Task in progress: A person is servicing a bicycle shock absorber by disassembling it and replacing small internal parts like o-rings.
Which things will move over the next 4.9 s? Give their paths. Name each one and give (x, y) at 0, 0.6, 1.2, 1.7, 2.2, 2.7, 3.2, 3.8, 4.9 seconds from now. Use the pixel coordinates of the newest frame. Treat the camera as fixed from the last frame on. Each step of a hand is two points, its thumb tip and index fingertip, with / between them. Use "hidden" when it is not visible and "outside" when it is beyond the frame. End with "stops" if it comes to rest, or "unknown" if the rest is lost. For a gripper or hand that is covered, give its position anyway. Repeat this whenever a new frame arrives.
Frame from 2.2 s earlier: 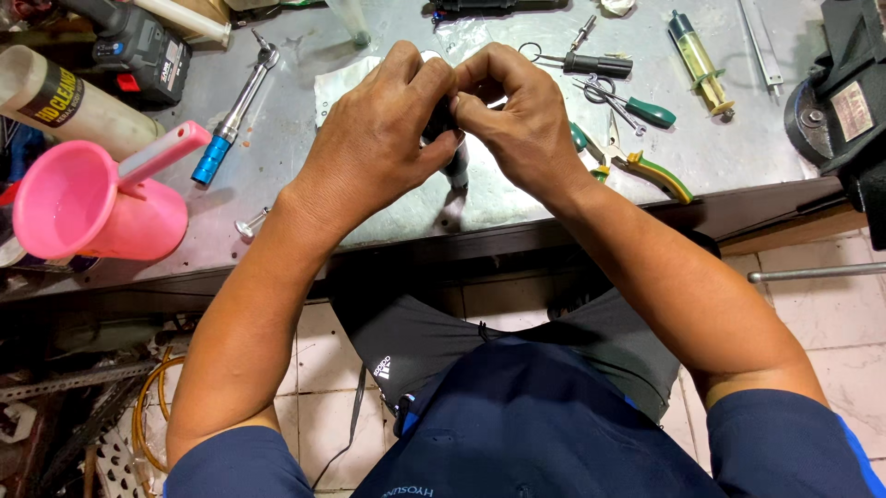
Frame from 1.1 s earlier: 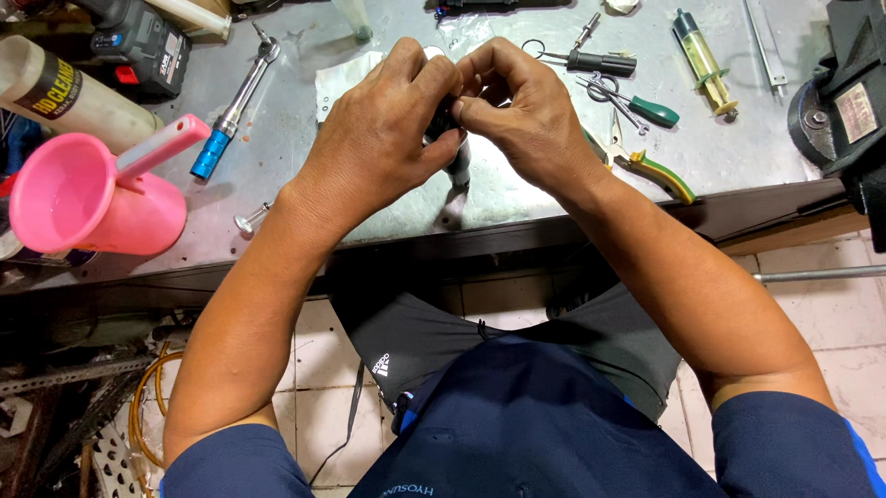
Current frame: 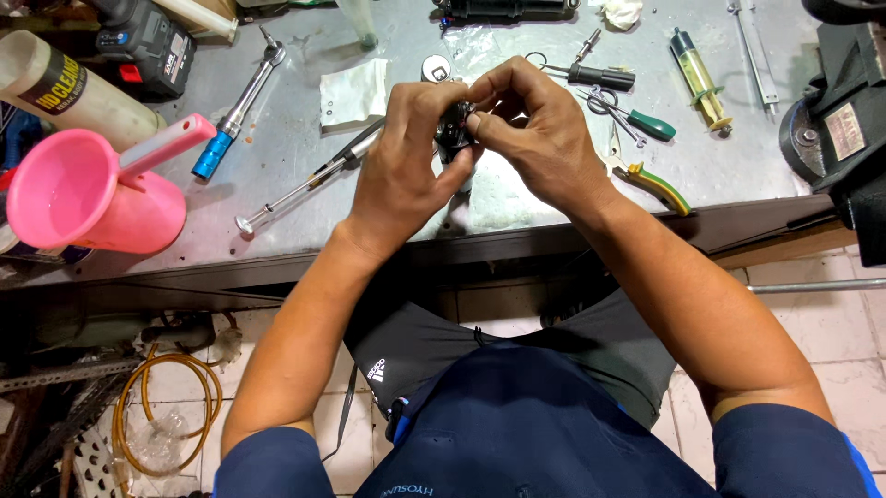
black bicycle shock absorber with red label: (454, 136) (462, 136) (454, 193) (449, 197) stops
left hand: (467, 151)/(465, 90) (466, 153)/(465, 121) (475, 174)/(491, 189) (472, 180)/(485, 198) stops
right hand: (469, 118)/(473, 105) (534, 121)/(526, 105) (507, 160)/(501, 150) (495, 162)/(491, 155) (501, 164)/(493, 153) (494, 169)/(492, 158) (494, 164)/(493, 156) (494, 168)/(493, 158) (493, 161)/(489, 152)

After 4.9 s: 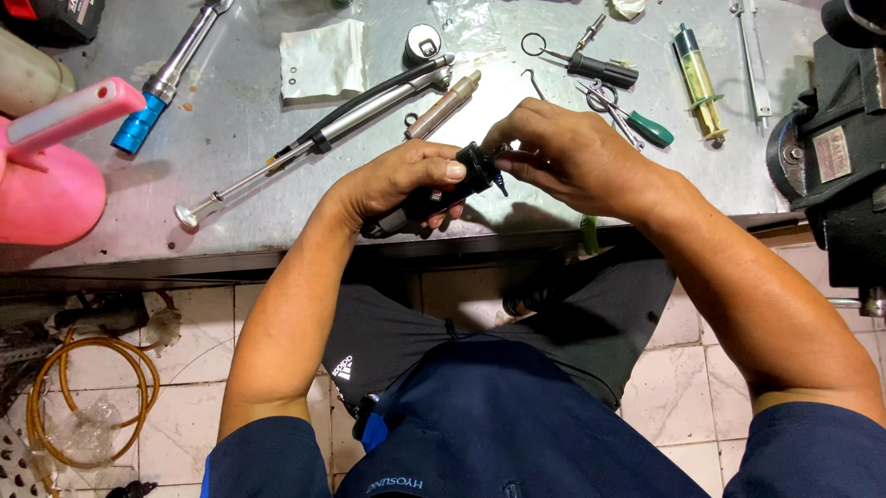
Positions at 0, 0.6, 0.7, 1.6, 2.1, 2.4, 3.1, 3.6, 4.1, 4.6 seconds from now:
black bicycle shock absorber with red label: (439, 194) (440, 193) (441, 191) (471, 269) (468, 278) (465, 273) (470, 281) (474, 278) (468, 284) (468, 285)
left hand: (465, 175)/(476, 193) (464, 175)/(474, 190) (465, 172)/(479, 181) (490, 284)/(474, 235) (485, 296)/(469, 240) (482, 292)/(465, 240) (496, 299)/(467, 250) (498, 294)/(466, 250) (493, 298)/(465, 254) (489, 300)/(464, 258)
right hand: (495, 157)/(491, 146) (497, 163)/(498, 156) (499, 152)/(496, 135) (505, 258)/(501, 257) (497, 269)/(496, 271) (495, 267)/(493, 270) (496, 282)/(495, 281) (491, 276)/(491, 273) (492, 276)/(494, 278) (496, 277)/(496, 279)

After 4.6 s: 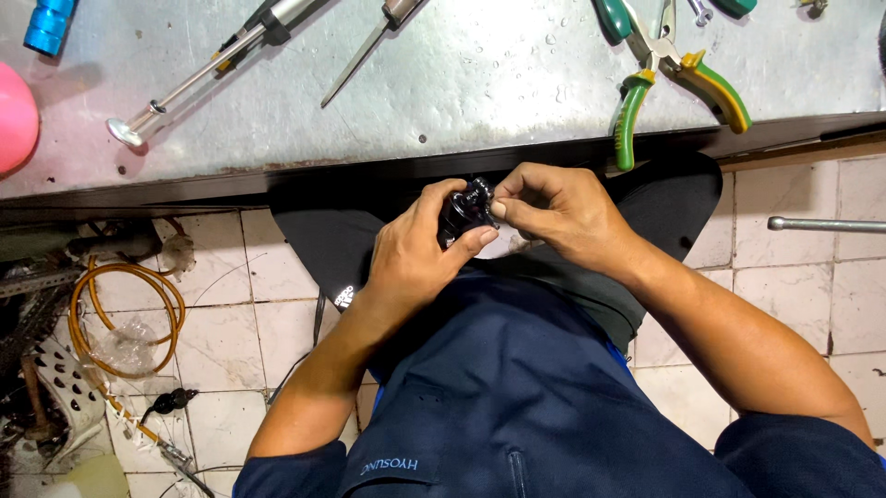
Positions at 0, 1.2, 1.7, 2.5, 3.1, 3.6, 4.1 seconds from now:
black bicycle shock absorber with red label: (465, 213) (454, 273) (453, 272) (457, 223) (466, 228) (468, 224) (432, 252)
left hand: (489, 231)/(461, 181) (472, 265)/(480, 266) (474, 265)/(482, 263) (485, 252)/(466, 188) (493, 247)/(469, 189) (493, 243)/(461, 185) (417, 224)/(475, 211)
right hand: (498, 204)/(499, 206) (484, 258)/(481, 257) (485, 267)/(483, 259) (497, 213)/(496, 209) (498, 217)/(501, 218) (496, 219)/(499, 219) (495, 218)/(491, 212)

